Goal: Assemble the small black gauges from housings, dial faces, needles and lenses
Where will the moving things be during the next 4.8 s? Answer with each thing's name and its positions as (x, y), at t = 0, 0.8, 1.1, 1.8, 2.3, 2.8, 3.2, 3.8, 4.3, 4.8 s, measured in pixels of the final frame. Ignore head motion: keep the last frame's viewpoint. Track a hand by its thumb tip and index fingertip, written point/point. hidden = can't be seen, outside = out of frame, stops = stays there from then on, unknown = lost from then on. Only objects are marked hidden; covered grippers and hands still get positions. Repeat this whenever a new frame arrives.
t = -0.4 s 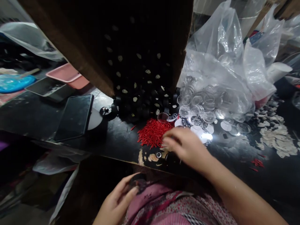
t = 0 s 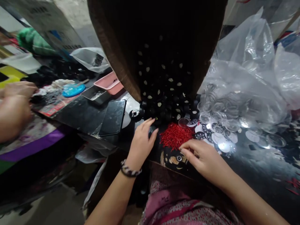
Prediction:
round black gauge housing: hidden (183, 153) (185, 149) (198, 161) (194, 168) (168, 155) (180, 154) (192, 153) (195, 157) (194, 152)
black printed dial face: hidden (220, 147) (197, 153) (201, 163) (195, 168) (168, 155) (180, 153) (193, 154) hidden hidden
left hand: (157, 131)/(156, 123) (176, 145)/(182, 145) (181, 146)/(186, 141) (196, 158)/(198, 151) (197, 169)/(196, 158) (170, 155)/(172, 148) (180, 154)/(182, 148) (194, 157)/(192, 149) (196, 163)/(196, 154) (195, 158)/(191, 146)
right hand: (184, 149)/(181, 152) (221, 147)/(218, 143) (199, 160)/(195, 145) (204, 155)/(205, 157) (202, 166)/(198, 160) (184, 150)/(185, 152) (193, 157)/(196, 158) (199, 158)/(199, 161) (202, 163)/(206, 172) (201, 155)/(198, 156)

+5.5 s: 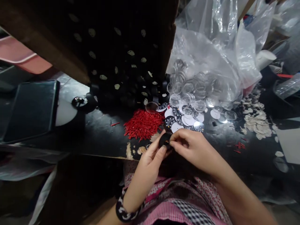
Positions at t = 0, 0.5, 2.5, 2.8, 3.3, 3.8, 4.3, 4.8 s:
round black gauge housing: hidden hidden (70, 106) (142, 142) (152, 148) (146, 142) (157, 142) (161, 148)
black printed dial face: hidden hidden hidden hidden (179, 128) (169, 135) (161, 143) (163, 148)
left hand: (165, 144)/(166, 133) (161, 139)/(167, 133) (85, 115)/(59, 86) (139, 156)/(124, 131) (145, 145)/(153, 139) (138, 137)/(149, 131) (153, 146)/(155, 133) (159, 150)/(164, 138)
right hand: (176, 138)/(173, 140) (192, 115)/(190, 112) (146, 149)/(141, 140) (140, 151)/(140, 128) (179, 134)/(178, 123) (172, 136)/(168, 127) (163, 139)/(167, 142) (167, 144)/(171, 147)

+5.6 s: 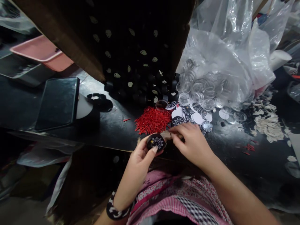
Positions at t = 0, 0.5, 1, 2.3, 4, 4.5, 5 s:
round black gauge housing: (156, 142) (155, 134) (163, 136) (164, 139) (161, 150) (149, 163) (138, 175)
black printed dial face: (157, 142) (156, 134) (163, 136) hidden hidden hidden hidden
left hand: (159, 146)/(158, 136) (155, 135)/(156, 128) (162, 138)/(159, 126) (163, 142)/(164, 134) (166, 161)/(169, 139) unknown
right hand: (172, 136)/(168, 134) (168, 135)/(170, 135) (170, 140)/(170, 144) (170, 140)/(169, 143) (161, 133)/(159, 142) unknown

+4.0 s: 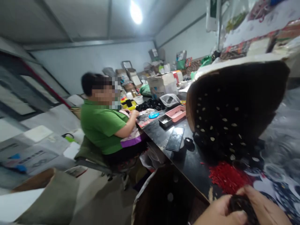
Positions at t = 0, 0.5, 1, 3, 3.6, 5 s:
round black gauge housing: (242, 209) (225, 216) (211, 222) hidden hidden hidden
round black gauge housing: (188, 142) (188, 142) (188, 142) outside (240, 205) (263, 223)
black printed dial face: hidden hidden hidden hidden (269, 202) (269, 221)

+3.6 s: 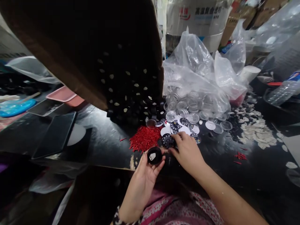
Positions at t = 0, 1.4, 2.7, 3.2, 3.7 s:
round black gauge housing: (154, 156) (165, 157) (142, 152) (159, 151) (159, 159)
black printed dial face: (168, 141) (165, 157) (141, 151) (159, 150) hidden
left hand: (146, 151)/(155, 148) (159, 157)/(163, 148) (141, 151)/(142, 141) (159, 153)/(158, 145) (159, 161)/(160, 150)
right hand: (172, 146)/(172, 136) (167, 150)/(166, 150) (160, 151)/(160, 153) (164, 152)/(164, 157) (166, 160)/(164, 166)

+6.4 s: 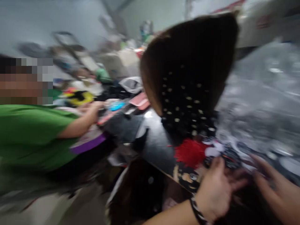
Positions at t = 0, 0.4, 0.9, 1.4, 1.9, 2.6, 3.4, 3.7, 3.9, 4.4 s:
round black gauge housing: (230, 160) (236, 154) (247, 164) (237, 160) (233, 173) (206, 191) hidden hidden hidden hidden
black printed dial face: (231, 159) (237, 154) (248, 164) (237, 160) (233, 174) hidden hidden hidden hidden hidden
small red needle: hidden (236, 153) (248, 165) (237, 160) hidden hidden hidden hidden hidden hidden
clear round lens: hidden (257, 161) (268, 167) (280, 173) (233, 172) hidden hidden hidden hidden hidden
left hand: (219, 157)/(231, 158) (227, 149)/(237, 148) (239, 158)/(241, 153) (230, 156)/(231, 154) (235, 174)/(232, 163) (198, 196)/(201, 183) (203, 95)/(201, 90) unknown
right hand: (246, 170)/(239, 160) (261, 164)/(265, 169) (254, 174)/(262, 180) (276, 170)/(280, 172) (244, 171)/(233, 162) (221, 174)/(219, 187) (252, 170)/(247, 170) (258, 172)/(253, 173) (258, 173)/(252, 173) (250, 174)/(245, 174)

